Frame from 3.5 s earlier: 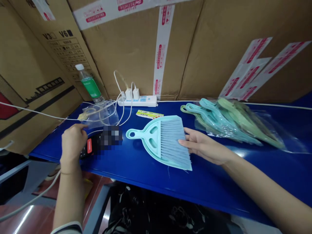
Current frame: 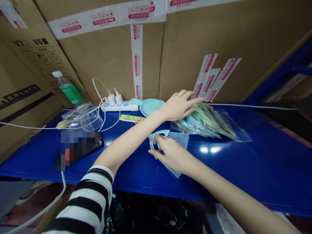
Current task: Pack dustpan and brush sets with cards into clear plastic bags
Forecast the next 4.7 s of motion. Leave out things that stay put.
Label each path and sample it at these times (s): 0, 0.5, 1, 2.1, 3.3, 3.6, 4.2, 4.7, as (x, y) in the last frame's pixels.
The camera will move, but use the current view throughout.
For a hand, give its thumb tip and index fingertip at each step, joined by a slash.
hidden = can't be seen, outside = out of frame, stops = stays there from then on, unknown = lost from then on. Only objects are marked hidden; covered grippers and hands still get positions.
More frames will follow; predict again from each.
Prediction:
light blue hand brush: (168, 144) (164, 168) stops
green hand brush with grey bristles: (212, 118) (194, 108) (144, 126) (115, 156) (129, 144) (134, 147) (146, 135) (141, 140)
green dustpan: (214, 122) (195, 119) (141, 141) (112, 176) (126, 164) (132, 168) (143, 153) (137, 158)
clear plastic bag: (224, 122) (204, 110) (147, 132) (126, 161) (133, 149) (137, 153) (70, 116) (79, 118)
yellow printed card: hidden (212, 110) (164, 127) (128, 120) stops
left hand: (192, 108)/(200, 100) (168, 104)/(177, 100) (113, 127)/(127, 120) (85, 159)/(98, 149) (100, 146)/(113, 137) (108, 151)/(119, 142) (43, 141)/(55, 130) (75, 134)/(83, 124)
right hand: (152, 150)/(153, 146) (165, 126)/(164, 132) (164, 123)/(164, 120) (147, 135)/(144, 134) (148, 139)/(148, 133) (148, 142)/(147, 136) (156, 130)/(154, 121) (151, 136)/(149, 127)

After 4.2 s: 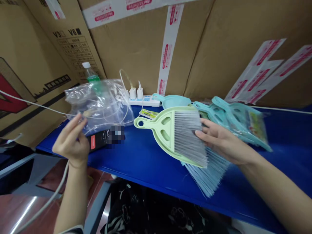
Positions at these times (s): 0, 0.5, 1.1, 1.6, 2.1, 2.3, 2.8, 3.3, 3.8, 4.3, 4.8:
green hand brush with grey bristles: (176, 133) (170, 138) (179, 137) (205, 137) (198, 141) (199, 142) (207, 157) stops
green dustpan: (173, 151) (166, 157) (171, 121) (167, 110) (176, 104) (179, 105) (181, 104) stops
light blue hand brush: (241, 120) (241, 120) (241, 120) (241, 120) (241, 120) (241, 120) (241, 120) (237, 110) (178, 120) (159, 129) (156, 126)
light blue dustpan: (242, 129) (242, 129) (242, 129) (242, 129) (242, 129) (242, 129) (242, 129) (235, 119) (173, 134) (155, 144) (153, 141)
clear plastic bag: (250, 124) (250, 124) (250, 124) (250, 124) (250, 124) (250, 124) (250, 124) (242, 113) (176, 128) (161, 134) (160, 131)
yellow printed card: (257, 125) (257, 125) (257, 125) (257, 125) (257, 125) (257, 125) (257, 125) (254, 109) (191, 123) (172, 129) (169, 126)
left hand: (78, 126)/(89, 117) (101, 123)/(108, 114) (158, 144)/(157, 132) (145, 112)/(148, 105) (155, 97)/(159, 96) (157, 97)/(161, 98) (186, 97)/(189, 97) (219, 102)/(225, 97) (154, 117)/(163, 108) (136, 128)/(145, 117) (132, 127)/(141, 115)
right hand: (192, 129)/(182, 119) (184, 135)/(176, 124) (165, 157)/(172, 156) (191, 144)/(195, 150) (179, 151)/(184, 155) (179, 153)/(183, 154) (201, 127)/(204, 136) (239, 115)/(239, 119) (192, 136)/(192, 130) (179, 153)/(177, 156) (188, 135)/(188, 131)

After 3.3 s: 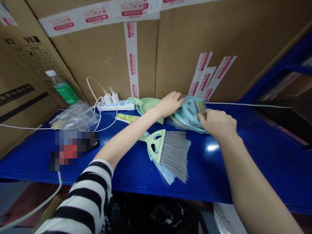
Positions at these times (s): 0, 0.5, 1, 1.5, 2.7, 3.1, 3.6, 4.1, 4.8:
light blue hand brush: (192, 109) (144, 123) (128, 133) (125, 130) (128, 136) (129, 137) (131, 142) (120, 161) (112, 159)
light blue dustpan: (192, 116) (142, 136) (127, 148) (124, 145) (127, 153) (128, 153) (130, 161) (115, 186) (109, 183)
clear plastic bag: (196, 110) (144, 130) (129, 138) (129, 135) (132, 140) (131, 141) (134, 148) (121, 169) (118, 164)
yellow printed card: (200, 107) (152, 124) (135, 132) (132, 129) (134, 136) (133, 136) (142, 138) (126, 115) (119, 121)
left hand: (177, 103)/(182, 99) (122, 123)/(129, 113) (106, 135)/(114, 123) (103, 135)/(110, 122) (106, 137)/(114, 125) (106, 137)/(114, 126) (105, 140)/(115, 128) (92, 156)/(103, 142) (84, 157)/(94, 143)
right hand: (192, 113)/(194, 116) (155, 136)/(156, 130) (144, 153)/(143, 156) (150, 136)/(151, 131) (146, 139)/(155, 146) (147, 137)/(152, 145) (151, 137)/(145, 128) (138, 114)/(133, 109) (133, 115)/(129, 116)

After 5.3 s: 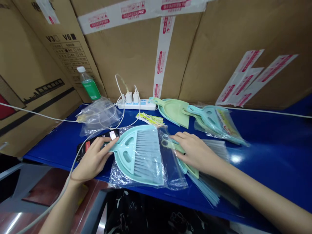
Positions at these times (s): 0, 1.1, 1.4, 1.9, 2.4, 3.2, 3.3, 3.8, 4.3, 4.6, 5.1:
green hand brush with grey bristles: (197, 169) (214, 156) stops
light blue hand brush: (136, 153) (157, 147) (159, 146) (163, 143) (161, 145) (171, 146) (170, 146) (173, 148) (222, 145) (225, 154) (225, 153)
light blue dustpan: (134, 175) (153, 166) (156, 166) (159, 161) (158, 164) (165, 131) (165, 131) (167, 133) (159, 121) (173, 112) (178, 111)
clear plastic bag: (146, 159) (161, 152) (161, 157) (91, 108) (99, 116) stops
left hand: (109, 150)/(120, 136) (132, 147)/(146, 140) (129, 155)/(142, 151) (77, 130)/(87, 119) (105, 136)/(114, 123) (150, 153)/(152, 139) (151, 154)/(152, 139) (152, 158)/(152, 142) (139, 125)/(145, 112) (156, 105)/(158, 102) (162, 102)/(167, 104)
right hand: (174, 148)/(167, 139) (173, 145)/(168, 136) (175, 143)/(167, 133) (179, 138)/(170, 128) (178, 141)/(168, 130) (166, 170)/(169, 168) (166, 170)/(169, 169) (167, 170)/(170, 174) (209, 165)/(212, 171) (217, 165)/(222, 169) (212, 162)/(211, 157)

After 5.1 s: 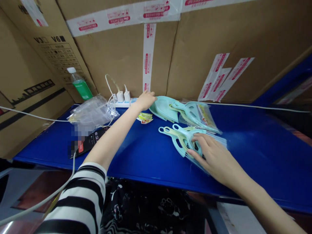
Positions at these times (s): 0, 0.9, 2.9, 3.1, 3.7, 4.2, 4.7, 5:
white charging cable: (74, 166) (65, 189) hidden hidden hidden outside (9, 170) (9, 171)
left hand: (150, 100)/(155, 102) (61, 204)/(65, 213) unknown
right hand: (188, 147)/(190, 144) (160, 156)/(160, 152) unknown

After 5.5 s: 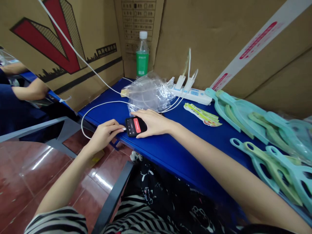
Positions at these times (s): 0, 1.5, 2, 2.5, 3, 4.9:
black smartphone: (142, 124) (147, 123) (148, 123) (150, 123) (159, 123) (159, 123)
white charging cable: (82, 121) (100, 117) (104, 117) (106, 119) (111, 120) (116, 129)
left hand: (124, 128)/(126, 130) (129, 127)/(125, 130) (129, 127)/(126, 130) (129, 127)/(127, 131) (135, 123)/(133, 120) unknown
right hand: (136, 138)/(127, 116) (174, 120)/(162, 113) (172, 123)/(159, 114) (171, 124)/(158, 114) (184, 129)/(172, 114) outside/(308, 137)

